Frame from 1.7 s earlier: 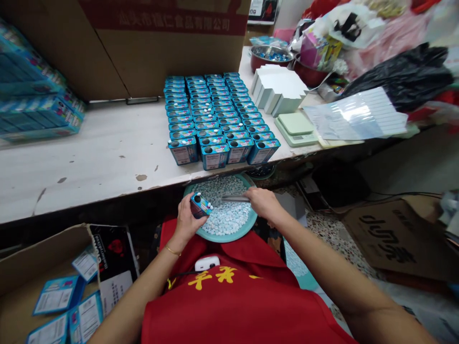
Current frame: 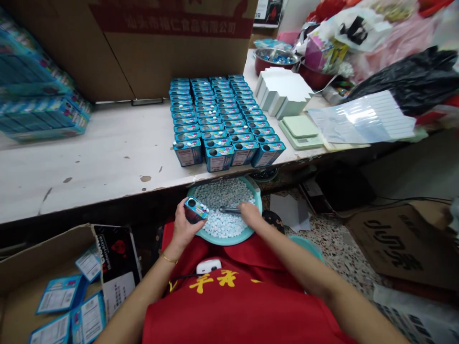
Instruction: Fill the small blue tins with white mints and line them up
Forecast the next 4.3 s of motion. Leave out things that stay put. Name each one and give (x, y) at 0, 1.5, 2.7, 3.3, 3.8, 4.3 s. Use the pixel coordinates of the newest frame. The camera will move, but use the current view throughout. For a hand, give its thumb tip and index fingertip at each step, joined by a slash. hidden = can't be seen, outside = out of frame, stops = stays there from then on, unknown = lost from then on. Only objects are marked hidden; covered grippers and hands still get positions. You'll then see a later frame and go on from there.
metal scoop: (229, 210) (235, 196) (234, 216) (227, 214) (223, 220) (222, 219)
small blue tin: (196, 210) (203, 212) (193, 161) stops
small blue tin: (89, 319) (89, 319) (89, 319) (89, 319) (88, 327) outside
left hand: (204, 218)/(189, 198) (213, 221)/(197, 201) (193, 168)/(178, 155) (51, 324)/(19, 325) (91, 333)/(97, 303) outside/(8, 314)
right hand: (243, 209)/(237, 210) (255, 198)/(244, 196) (249, 218)/(240, 217) (239, 220)/(235, 219) (236, 223)/(230, 221) (237, 221)/(229, 220)

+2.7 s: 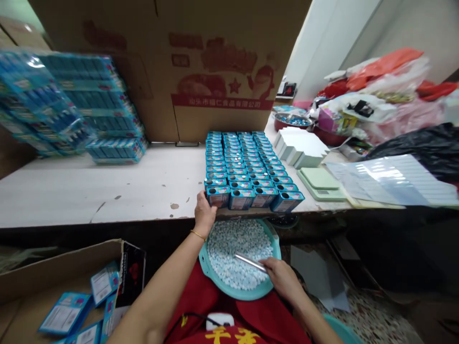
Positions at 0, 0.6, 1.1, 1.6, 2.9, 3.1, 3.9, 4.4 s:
metal scoop: (250, 262) (243, 258) (237, 265) (237, 264) (240, 249) (235, 246) (242, 243) (251, 252)
small blue tin: (86, 337) (86, 337) outside (31, 337) (188, 291) (201, 265) (230, 245) (210, 239)
left hand: (218, 203)/(208, 191) (58, 342)/(34, 332) outside/(95, 334) outside/(46, 310) (186, 297)/(193, 280) (199, 267)/(202, 255) (227, 253)/(228, 240) (212, 247)/(207, 236)
right hand: (268, 268)/(257, 265) (255, 269)/(251, 267) (252, 271)/(245, 268) (253, 270)/(245, 266) (249, 252)/(243, 251) (236, 250)/(231, 247) (258, 242)/(254, 246) (265, 253)/(259, 254)

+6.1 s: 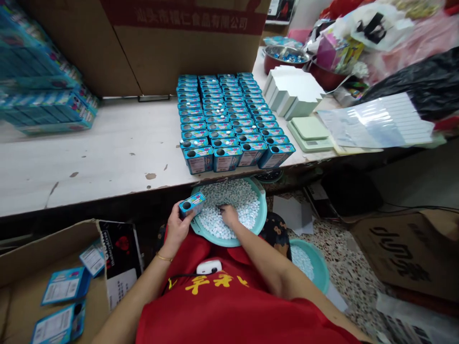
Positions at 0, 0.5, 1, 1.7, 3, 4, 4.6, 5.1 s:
metal scoop: (221, 207) (228, 199) (225, 205) (222, 209) (247, 204) (236, 228) (224, 229) (232, 217)
small blue tin: (191, 205) (202, 206) (212, 207) (193, 209) (187, 205) (154, 154) stops
small blue tin: hidden hidden hidden hidden hidden outside outside (125, 291)
left hand: (194, 212)/(187, 203) (202, 213)/(199, 202) (207, 216)/(208, 204) (193, 215)/(188, 206) (184, 214)/(182, 201) unknown
right hand: (224, 212)/(219, 209) (245, 203)/(235, 202) (238, 204)/(233, 206) (225, 213)/(220, 212) (266, 209)/(258, 209) (242, 233)/(242, 228) (234, 238)/(235, 232) (245, 221)/(239, 217)

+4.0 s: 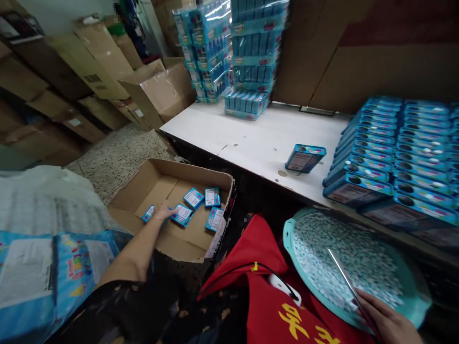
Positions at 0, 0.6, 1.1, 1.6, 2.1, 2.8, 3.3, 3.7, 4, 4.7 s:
metal scoop: (348, 284) (323, 268) (342, 267) (363, 263) (326, 244) (375, 257) (382, 257) (329, 248) (337, 245) (371, 248)
small blue tin: (149, 213) (167, 201) (253, 229) (263, 263) (251, 248) (349, 241) (347, 240) (320, 218) (319, 216) (341, 238)
right hand: (359, 298)/(357, 293) (337, 289)/(335, 284) (366, 290)/(353, 277) (383, 280)/(369, 276) (341, 258)/(330, 249) (425, 287)/(393, 274) (431, 280)/(407, 272) (337, 259)/(326, 252) (361, 269)/(343, 254) (399, 262)/(381, 258)

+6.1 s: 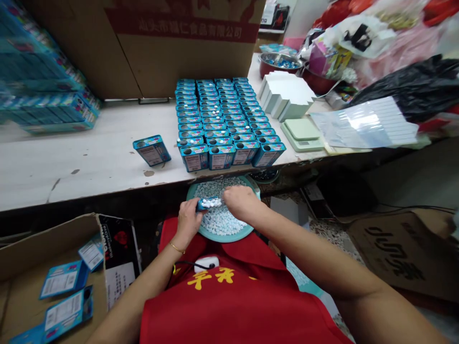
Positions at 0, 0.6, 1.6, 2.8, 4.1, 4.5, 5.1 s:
metal scoop: (215, 202) (227, 210) (217, 203) (236, 212) (225, 217) (239, 185) (232, 204)
small blue tin: (207, 204) (197, 203) (205, 206) (152, 160) (154, 154) stops
small blue tin: (92, 252) (92, 252) (92, 252) (92, 252) (87, 267) (80, 257) (178, 218)
left hand: (204, 211)/(202, 200) (195, 209)/(190, 201) (202, 213)/(202, 202) (158, 166)/(148, 154) (99, 266)/(91, 260) (59, 251)/(72, 242) (182, 221)/(176, 210)
right hand: (227, 199)/(224, 201) (238, 209)/(233, 211) (228, 201)/(225, 203) (249, 215)/(244, 214) (235, 223)/(230, 220) (244, 193)/(243, 193) (244, 206)/(240, 209)

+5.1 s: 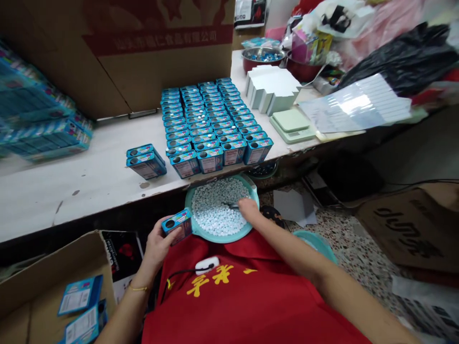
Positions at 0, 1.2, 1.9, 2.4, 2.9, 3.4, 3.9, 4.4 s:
metal scoop: (231, 204) (214, 203) (222, 209) (217, 199) (218, 201) (220, 209) (218, 199) (213, 203)
small blue tin: (176, 226) (204, 208) (184, 212) (198, 206) (199, 207) (186, 208) (190, 209) (203, 208)
left hand: (180, 228)/(174, 217) (207, 214)/(204, 203) (188, 215)/(181, 207) (202, 211)/(198, 201) (201, 212)/(198, 203) (191, 212)/(185, 203) (196, 211)/(190, 203) (206, 213)/(203, 203)
right hand: (242, 205)/(240, 208) (223, 202)/(221, 202) (224, 211)/(219, 210) (235, 198)/(226, 199) (232, 199)/(226, 201) (225, 211)/(220, 211) (233, 200)/(227, 199) (221, 203)/(220, 204)

